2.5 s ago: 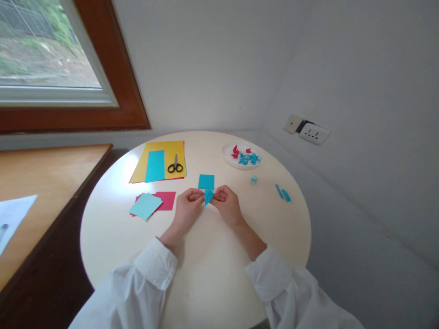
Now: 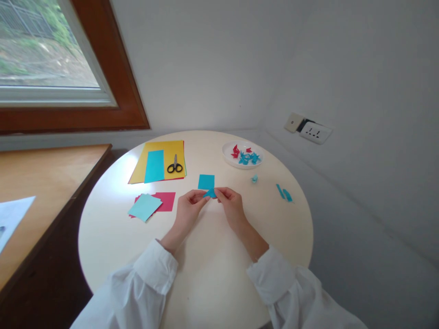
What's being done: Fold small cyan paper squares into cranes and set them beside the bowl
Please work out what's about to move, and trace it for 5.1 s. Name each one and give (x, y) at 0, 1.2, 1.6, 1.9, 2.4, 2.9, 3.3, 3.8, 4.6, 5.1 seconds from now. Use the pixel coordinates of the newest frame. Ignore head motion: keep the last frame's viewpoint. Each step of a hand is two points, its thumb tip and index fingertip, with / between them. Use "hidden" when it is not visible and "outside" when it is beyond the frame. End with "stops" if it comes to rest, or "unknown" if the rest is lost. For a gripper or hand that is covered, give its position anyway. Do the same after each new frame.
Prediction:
left hand: (210, 197)/(208, 193) (207, 193)/(206, 194) (203, 192)/(199, 191) (208, 194)/(205, 188) (206, 193)/(205, 189) (207, 194)/(203, 190) (209, 193)/(205, 189) (209, 194)/(206, 191) (208, 196)/(204, 195) (208, 195)/(204, 191)
right hand: (215, 190)/(213, 191) (212, 192)/(211, 193) (209, 195)/(208, 199) (210, 195)/(209, 199) (209, 194)/(208, 199) (211, 192)/(209, 196) (210, 194)/(209, 188) (210, 195)/(208, 186) (210, 196)/(210, 193) (209, 196)/(210, 193)

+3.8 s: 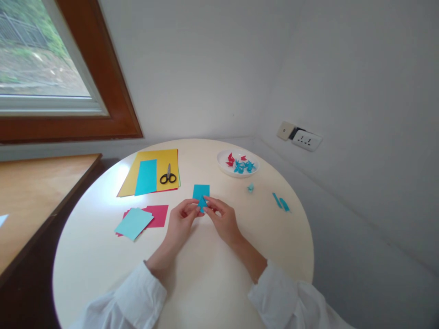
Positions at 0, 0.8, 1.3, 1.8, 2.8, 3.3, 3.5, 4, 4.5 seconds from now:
folded cyan origami paper: (202, 205) (202, 207) (202, 207) (202, 208) (202, 209) (201, 209) (201, 211) (198, 209) (197, 213)
left hand: (203, 207)/(200, 203) (203, 209)/(198, 208) (202, 209)/(198, 203) (202, 210)/(202, 205) (199, 210)/(200, 208) (204, 209)/(204, 206) (204, 211)/(204, 210) (202, 209)/(200, 214) (202, 208)/(198, 217)
right hand: (204, 208)/(202, 198) (204, 209)/(204, 205) (204, 209)/(205, 206) (204, 210)/(203, 206) (203, 209)/(203, 209) (204, 209)/(202, 210) (203, 211)/(202, 212) (199, 215)/(202, 223) (198, 216)/(202, 225)

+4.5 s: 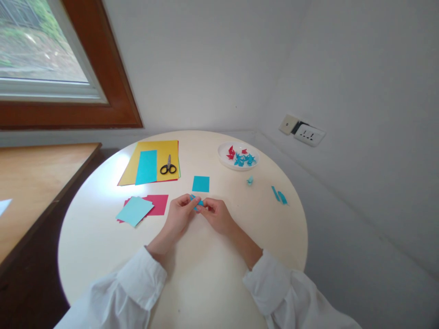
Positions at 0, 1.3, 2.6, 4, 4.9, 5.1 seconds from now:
left hand: (201, 198)/(198, 206) (200, 196)/(195, 206) (204, 200)/(201, 198) (200, 200)/(199, 202) (198, 202)/(191, 202) (200, 201)/(189, 202)
right hand: (197, 206)/(201, 214) (196, 205)/(198, 215) (204, 201)/(205, 196) (203, 201)/(203, 202) (201, 201)/(208, 200) (201, 201)/(209, 197)

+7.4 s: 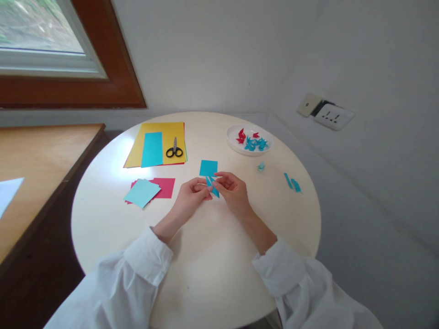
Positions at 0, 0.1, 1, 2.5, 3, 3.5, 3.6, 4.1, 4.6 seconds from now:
left hand: (214, 188)/(212, 185) (214, 187)/(213, 186) (206, 182)/(204, 178) (209, 183)/(208, 184) (208, 182)/(206, 186) (209, 178)/(204, 179) (209, 179)/(208, 187) (209, 183)/(207, 192) (216, 184)/(212, 196)
right hand: (212, 183)/(215, 176) (212, 183)/(217, 175) (209, 186)/(208, 182) (211, 182)/(212, 183) (210, 183)/(211, 183) (211, 183)/(226, 183) (210, 184)/(224, 183) (210, 179)/(218, 178) (214, 177)/(217, 194)

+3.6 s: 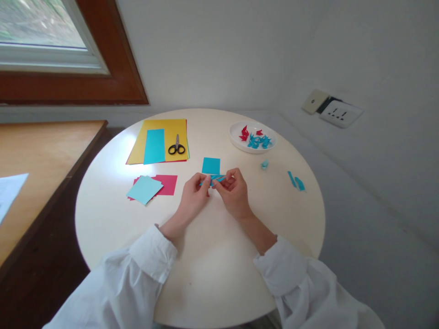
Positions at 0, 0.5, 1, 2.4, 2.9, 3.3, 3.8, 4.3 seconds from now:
left hand: (212, 177)/(210, 184) (212, 180)/(210, 189) (219, 181)/(215, 193) (217, 179)/(217, 181) (212, 178)/(212, 176) (214, 180)/(211, 172) (213, 181)/(212, 181) (211, 180)/(211, 181)
right hand: (213, 181)/(228, 181) (213, 176)/(221, 176) (217, 174)/(220, 192) (217, 178)/(217, 184) (217, 179)/(218, 172) (218, 180)/(218, 178) (217, 180)/(217, 180) (214, 180)/(215, 181)

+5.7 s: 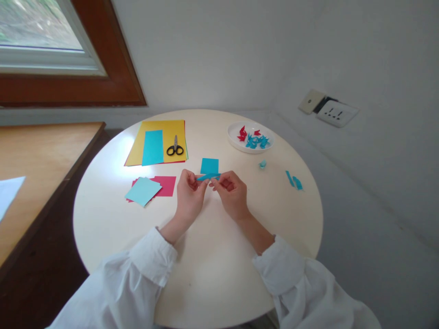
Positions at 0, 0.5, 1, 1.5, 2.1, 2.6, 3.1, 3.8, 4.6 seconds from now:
folded cyan origami paper: (209, 177) (210, 178) (208, 184) (209, 183) (207, 181) (207, 189) (211, 179) stops
left hand: (209, 179)/(194, 182) (213, 179)/(214, 182) (213, 184)/(211, 187) (213, 183)/(212, 186) (210, 178)/(210, 173) (214, 183)/(212, 177) (213, 183)/(211, 179) stops
right hand: (211, 179)/(220, 185) (212, 178)/(227, 177) (214, 181)/(212, 183) (215, 180)/(214, 185) (216, 179)/(216, 184) (215, 184)/(212, 185) stops

